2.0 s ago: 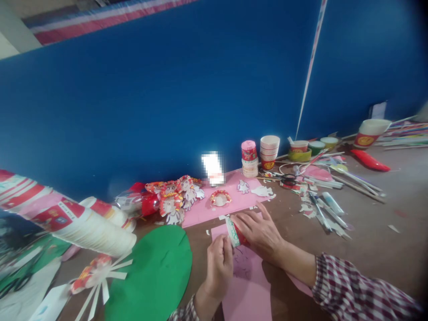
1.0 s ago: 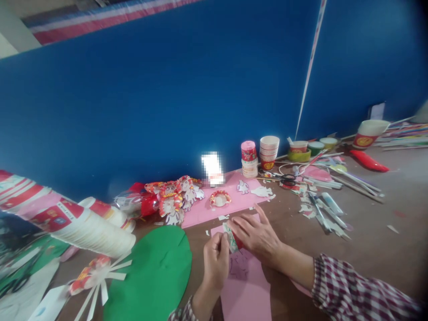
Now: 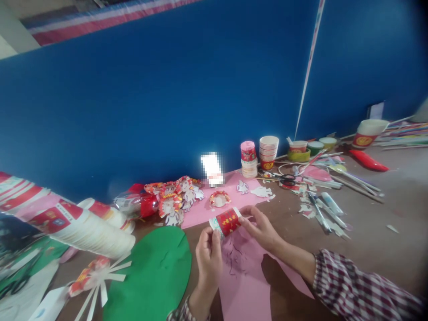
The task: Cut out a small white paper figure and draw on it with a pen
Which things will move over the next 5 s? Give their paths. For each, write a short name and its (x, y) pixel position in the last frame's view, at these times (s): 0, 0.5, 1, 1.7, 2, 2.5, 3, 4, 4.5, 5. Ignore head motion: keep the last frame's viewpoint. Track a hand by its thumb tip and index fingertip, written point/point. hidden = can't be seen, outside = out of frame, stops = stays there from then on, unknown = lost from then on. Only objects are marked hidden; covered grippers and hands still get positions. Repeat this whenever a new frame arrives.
red and white paper cup: (226, 222) (233, 226) (232, 229) (231, 232) (232, 232) (230, 233) (231, 234) (232, 229) (232, 229) (236, 222)
left hand: (216, 231)/(218, 232) (219, 232)/(222, 233) (214, 233)/(219, 238) (213, 232)/(217, 239) (212, 231)/(216, 243) (210, 230)/(216, 243) (211, 229)/(215, 240) (215, 236)/(221, 245) (215, 233)/(217, 238) (226, 236)/(223, 238)
right hand: (241, 218)/(240, 214) (238, 226)/(237, 211) (235, 231)/(237, 220) (236, 235)/(236, 222) (236, 237)/(235, 222) (236, 242)/(234, 222) (237, 243)/(232, 224) (236, 232)/(235, 223) (236, 234)/(235, 221) (241, 220)/(238, 216)

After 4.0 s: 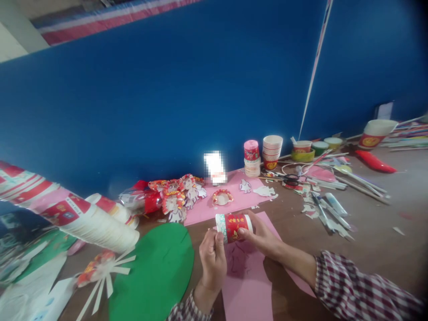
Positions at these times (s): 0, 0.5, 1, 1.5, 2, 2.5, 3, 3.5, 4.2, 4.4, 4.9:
red and white paper cup: (234, 226) (234, 226) (238, 220) (238, 222) (237, 223) (231, 220) (234, 230) (234, 234) (234, 235) (237, 229) (236, 234)
left hand: (218, 233)/(223, 242) (218, 230)/(219, 235) (228, 233)/(225, 235) (219, 234)/(226, 236) (218, 234)/(224, 234) (224, 233)/(225, 236) (234, 238)/(229, 247) (221, 238)/(227, 245) (216, 235)/(224, 242) (223, 236)/(224, 233) (227, 239)/(229, 248)
right hand: (238, 229)/(238, 220) (238, 232)/(238, 219) (243, 218)/(241, 214) (244, 218)/(241, 214) (242, 221)/(241, 215) (238, 239)/(239, 205) (240, 244)/(231, 219) (235, 247)/(230, 218) (239, 246)/(230, 219) (236, 245)/(234, 213) (238, 253)/(230, 218)

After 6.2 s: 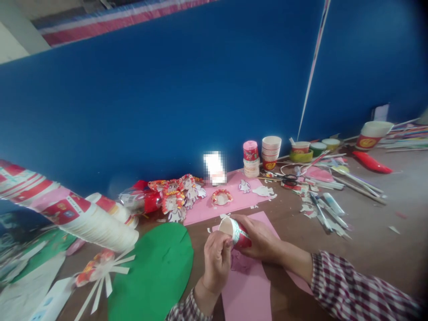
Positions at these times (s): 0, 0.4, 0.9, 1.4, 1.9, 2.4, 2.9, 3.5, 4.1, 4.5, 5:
left hand: (227, 239)/(232, 246) (231, 237)/(232, 242) (225, 238)/(230, 238) (229, 236)/(231, 240) (225, 238)/(230, 233) (228, 238)/(231, 240) (230, 238)/(230, 234) (222, 237)/(228, 232) (219, 235)/(225, 235) (219, 230)/(222, 221) (218, 231)/(222, 231)
right hand: (238, 244)/(230, 219) (236, 244)/(232, 213) (239, 244)/(230, 216) (236, 247)/(232, 213) (239, 242)/(232, 215) (236, 246)/(232, 215) (238, 241)/(235, 217) (239, 241)/(234, 215) (240, 245)/(231, 218) (241, 236)/(228, 219) (243, 223)/(237, 210)

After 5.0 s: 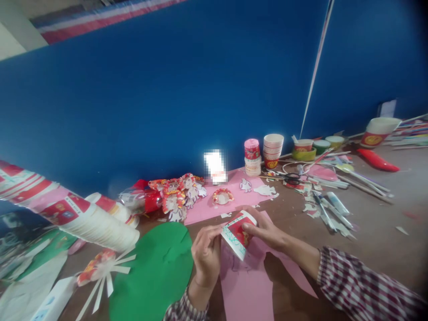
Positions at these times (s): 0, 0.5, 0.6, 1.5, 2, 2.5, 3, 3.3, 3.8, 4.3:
red and white paper cup: (238, 233) (241, 224) (240, 224) (239, 219) (235, 221) (236, 220) (236, 224) (237, 220) stops
left hand: (219, 232)/(223, 231) (218, 230)/(216, 239) (224, 232)/(223, 236) (229, 233)/(231, 232) (222, 227)/(223, 230) (223, 227)/(222, 228) (225, 228)/(227, 228) (226, 231)/(228, 225) (228, 231)/(230, 224) (232, 234)/(234, 233)
right hand: (245, 223)/(238, 210) (246, 216)/(242, 206) (245, 219)/(241, 206) (246, 213)/(242, 204) (245, 220)/(241, 205) (245, 219)/(241, 202) (245, 221)/(240, 205) (247, 215)/(242, 204) stops

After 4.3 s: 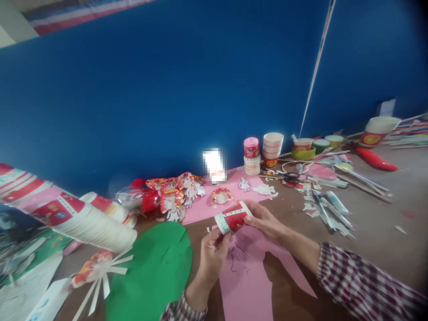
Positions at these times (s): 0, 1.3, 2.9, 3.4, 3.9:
left hand: (231, 234)/(233, 234) (233, 234)/(235, 227) (217, 228)/(223, 230) (218, 228)/(221, 223) (220, 230)/(221, 223)
right hand: (246, 217)/(238, 204) (244, 227)/(234, 212) (247, 226)/(237, 204) (245, 221)/(241, 204) (245, 219)/(243, 204)

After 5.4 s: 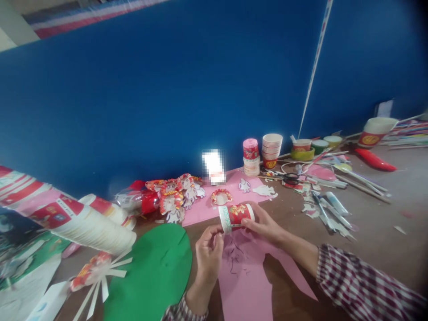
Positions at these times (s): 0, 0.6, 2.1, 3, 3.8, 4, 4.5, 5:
left hand: (222, 232)/(224, 229) (226, 233)/(229, 228) (239, 243)/(242, 231) (237, 247)/(243, 234) (236, 238)/(241, 238) (227, 234)/(234, 233) (230, 233)/(236, 239) (222, 230)/(225, 237)
right hand: (242, 220)/(241, 208) (243, 216)/(241, 208) (243, 240)/(234, 219) (239, 241)/(231, 228) (242, 231)/(234, 216) (243, 231)/(234, 215) (243, 231)/(235, 219) (243, 233)/(234, 219)

